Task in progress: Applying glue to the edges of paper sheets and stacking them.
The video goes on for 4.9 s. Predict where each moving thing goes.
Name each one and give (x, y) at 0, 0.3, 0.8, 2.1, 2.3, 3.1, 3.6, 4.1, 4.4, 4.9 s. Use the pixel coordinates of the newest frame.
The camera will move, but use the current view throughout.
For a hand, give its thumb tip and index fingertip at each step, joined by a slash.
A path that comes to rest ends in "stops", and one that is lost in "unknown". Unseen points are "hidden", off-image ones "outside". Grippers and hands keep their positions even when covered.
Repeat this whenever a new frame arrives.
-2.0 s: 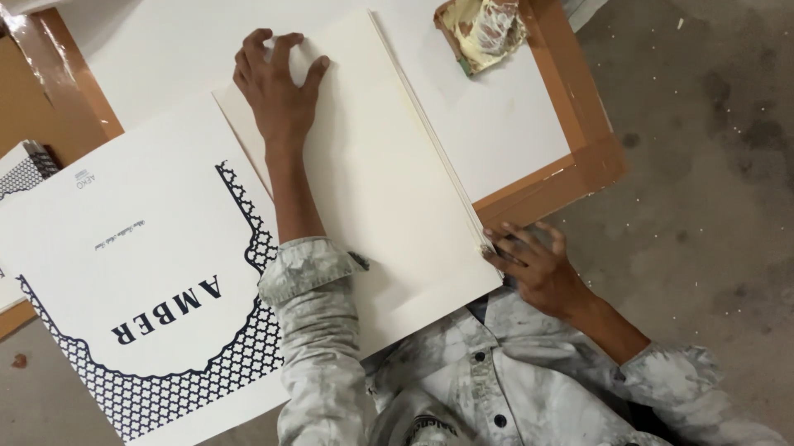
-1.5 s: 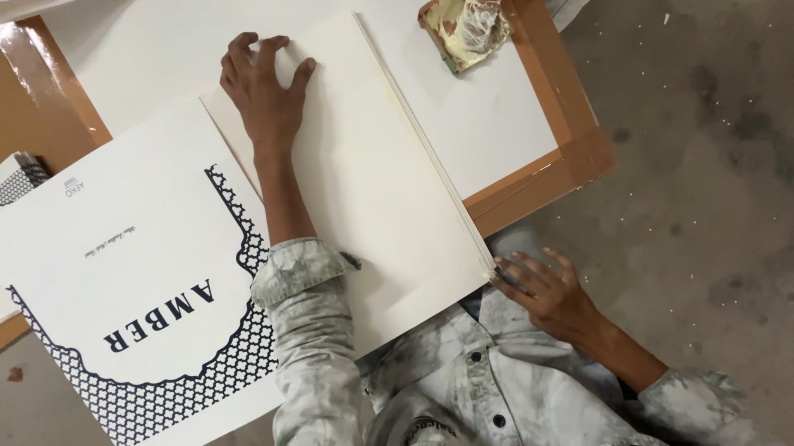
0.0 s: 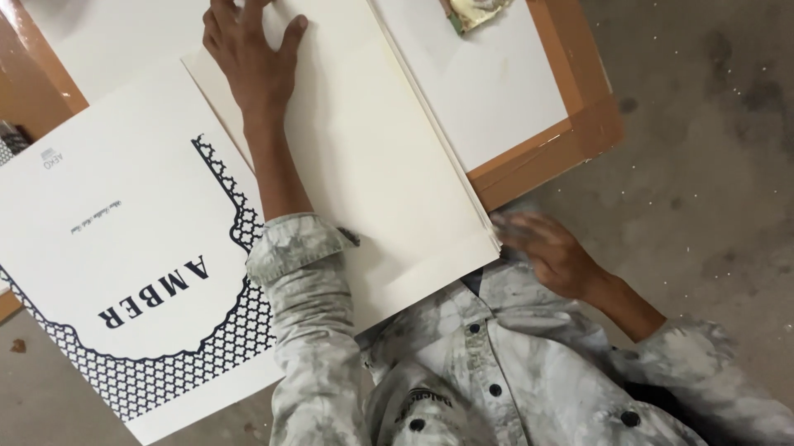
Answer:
white AMBER printed paper sheet: (236, 208) (236, 208) (236, 208) (236, 208) (236, 208) (236, 208) (218, 201) outside outside outside
left hand: (305, 24)/outside (305, 26)/outside (305, 24)/outside (328, 40)/outside (324, 40)/(268, 1) (324, 39)/(270, 0) outside outside outside (265, 8)/outside
right hand: (538, 249)/(495, 236) (530, 252)/(487, 232) (510, 254)/(496, 245) (520, 115)/(497, 91) (498, 50)/(489, 21) (528, 9)/outside (485, 69)/(487, 26) (487, 93)/(477, 62) (485, 50)/(494, 10) (474, 53)/(462, 28)

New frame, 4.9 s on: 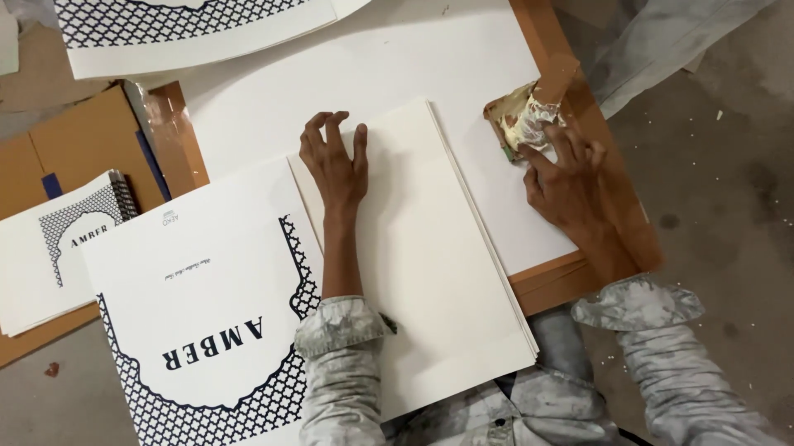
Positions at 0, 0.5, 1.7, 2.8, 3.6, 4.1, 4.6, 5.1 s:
left hand: (362, 126)/(345, 114) (366, 129)/(350, 118) (388, 143)/(362, 122) stops
right hand: (531, 170)/(522, 150) (554, 158)/(545, 135) (452, 124)/(430, 104) (494, 230)/(464, 207) (539, 322)/(508, 302) (571, 374)/(531, 351) (523, 282)/(488, 262) (585, 373)/(534, 365)

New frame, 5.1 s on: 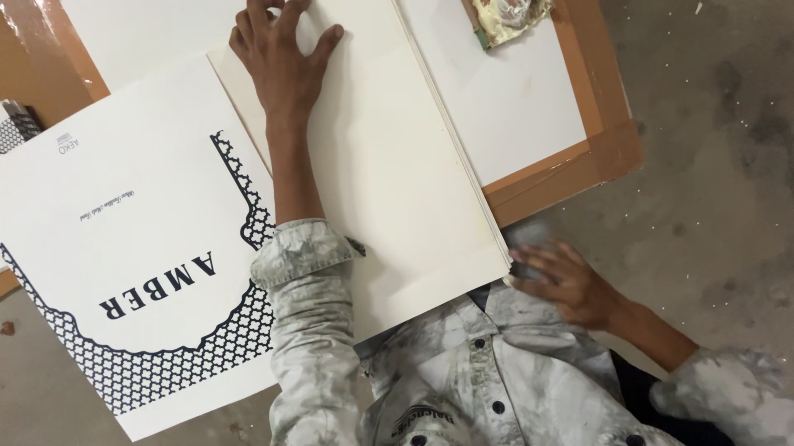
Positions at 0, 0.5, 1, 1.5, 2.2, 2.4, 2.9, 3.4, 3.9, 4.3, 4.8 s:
white AMBER printed paper sheet: (244, 208) (244, 208) (244, 208) (244, 208) (244, 208) (244, 208) (244, 208) (241, 153) outside outside outside
left hand: (339, 31)/outside (340, 31)/(308, 2) (344, 33)/(310, 2) (345, 32)/(313, 1) (355, 39)/outside (350, 35)/outside (340, 27)/outside outside outside outside (311, 3)/(304, 22)
right hand: (556, 278)/(507, 274) (441, 63)/(407, 25) (461, 103)/(415, 76) (553, 280)/(504, 272) (393, 39)/outside (447, 148)/(434, 110) (543, 277)/(536, 244) (572, 232)/(576, 181) (511, 212)/(533, 154) (490, 195)/(509, 144) (452, 203)/(490, 148)

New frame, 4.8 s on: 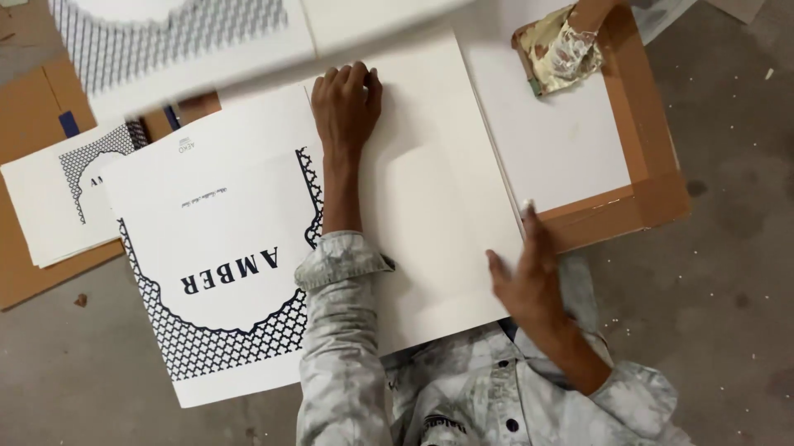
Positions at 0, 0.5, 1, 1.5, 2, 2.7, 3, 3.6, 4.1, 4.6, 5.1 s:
left hand: (372, 70)/(364, 85) (368, 84)/(348, 61) (368, 88)/(349, 65) (367, 87)/(348, 65) (379, 94)/(353, 65) (381, 99)/(355, 69) (383, 98)/(358, 67) (383, 102)/(361, 69) (382, 101)/(361, 67) (380, 91)/(355, 60) (381, 92)/(356, 62)
right hand: (487, 255)/(527, 207) (535, 148)/(547, 106) (533, 122)/(540, 95) (542, 119)/(556, 92) (510, 103)/(504, 77) (477, 103)/(458, 84) (501, 169)/(475, 152) (548, 287)/(523, 273) (581, 335)/(547, 319) (565, 112)/(548, 70) (569, 111)/(557, 88)

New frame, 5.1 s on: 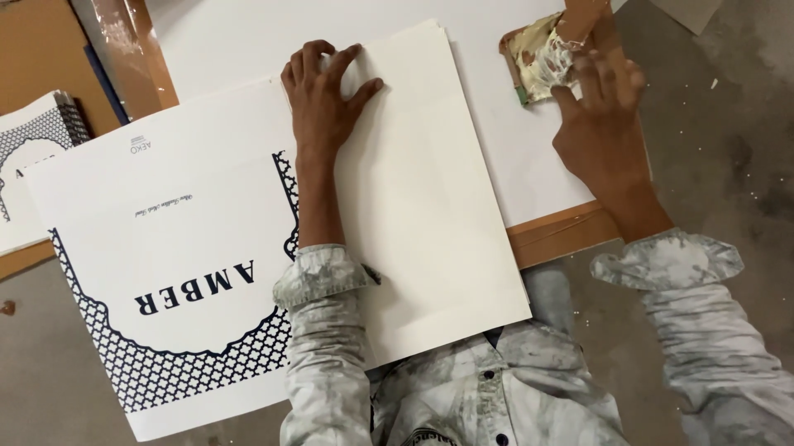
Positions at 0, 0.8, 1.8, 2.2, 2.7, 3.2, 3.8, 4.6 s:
right hand: (571, 116)/(560, 92) (480, 87)/(453, 60) (529, 244)/(496, 224) (553, 284)/(524, 264) (557, 292)/(531, 278) (558, 298)/(515, 286) (453, 100)/(460, 56) (544, 298)/(538, 268)

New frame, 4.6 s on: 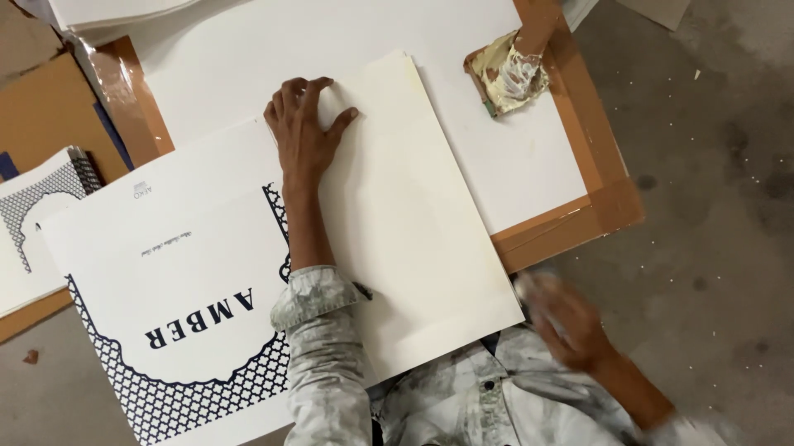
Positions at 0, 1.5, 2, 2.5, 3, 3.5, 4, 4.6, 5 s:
white AMBER printed paper sheet: (283, 258) (285, 245) (221, 6) outside outside outside hidden hidden hidden
left hand: (355, 114)/(328, 85) (329, 70)/(310, 55) outside (323, 41)/(298, 19) (315, 60)/(310, 70) (322, 64)/(316, 70) (327, 66)/(317, 65) (346, 82)/(314, 60) (343, 78)/(310, 62)
right hand: (531, 309)/(522, 281) (582, 283)/(610, 250) (579, 267)/(613, 234) (542, 216)/(557, 180) (505, 106)/(502, 74) (508, 105)/(502, 84) (514, 106)/(518, 83) (421, 107)/(431, 60) (400, 122)/(415, 53)

